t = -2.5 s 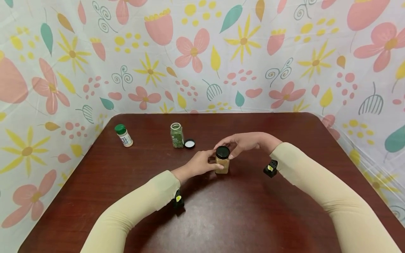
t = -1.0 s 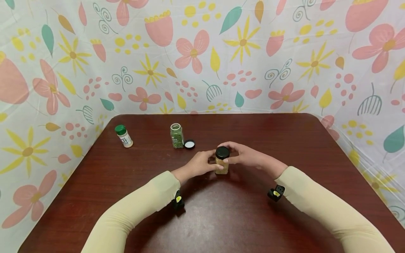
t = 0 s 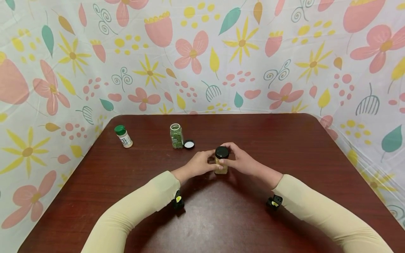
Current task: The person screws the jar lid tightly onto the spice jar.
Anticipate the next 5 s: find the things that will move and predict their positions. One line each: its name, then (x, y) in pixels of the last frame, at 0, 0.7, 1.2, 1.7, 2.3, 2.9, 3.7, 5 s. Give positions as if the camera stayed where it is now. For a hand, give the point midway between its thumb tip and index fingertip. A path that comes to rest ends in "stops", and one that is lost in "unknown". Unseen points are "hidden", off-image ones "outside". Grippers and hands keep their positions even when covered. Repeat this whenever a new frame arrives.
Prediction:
spice jar with tan powder: (221, 166) (221, 165) (222, 166) (222, 166) (221, 165) (222, 165) (222, 165) (207, 163)
black lid of the tan spice jar: (222, 152) (222, 152) (222, 152) (222, 152) (222, 151) (222, 152) (222, 152) (207, 151)
left hand: (229, 160) (229, 161) (229, 160) (229, 160) (229, 161) (229, 160) (228, 159) (214, 159)
right hand: (227, 155) (228, 150) (226, 154) (226, 154) (226, 154) (227, 154) (241, 161) (243, 163)

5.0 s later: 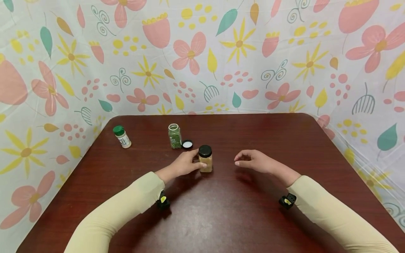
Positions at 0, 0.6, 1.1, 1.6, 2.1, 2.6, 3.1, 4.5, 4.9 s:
spice jar with tan powder: (206, 163) (196, 162) (185, 160) (172, 157) (163, 153) (155, 147) (153, 144) (148, 138) (147, 137)
black lid of the tan spice jar: (205, 150) (195, 150) (183, 148) (170, 145) (160, 141) (152, 137) (150, 134) (145, 128) (144, 128)
left hand: (213, 158) (202, 157) (191, 156) (178, 152) (169, 149) (161, 144) (157, 141) (152, 133) (148, 139)

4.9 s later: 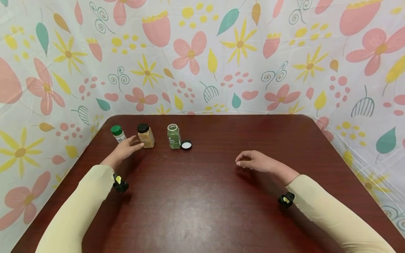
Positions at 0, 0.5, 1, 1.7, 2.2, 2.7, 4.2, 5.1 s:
open jar of green herbs: (174, 137) (174, 137) (174, 137) (174, 137) (174, 137) (175, 137) (188, 146) (197, 150)
black lid with white lining: (186, 145) (186, 145) (186, 145) (186, 145) (186, 146) (187, 144) (211, 145) (226, 145)
left hand: (147, 139) (159, 150) (174, 136) (179, 131) (181, 133) (181, 133) (195, 144) (204, 147)
right hand: (243, 163) (235, 158) (218, 149) (199, 144) (195, 145) (194, 145) (217, 147) (233, 146)

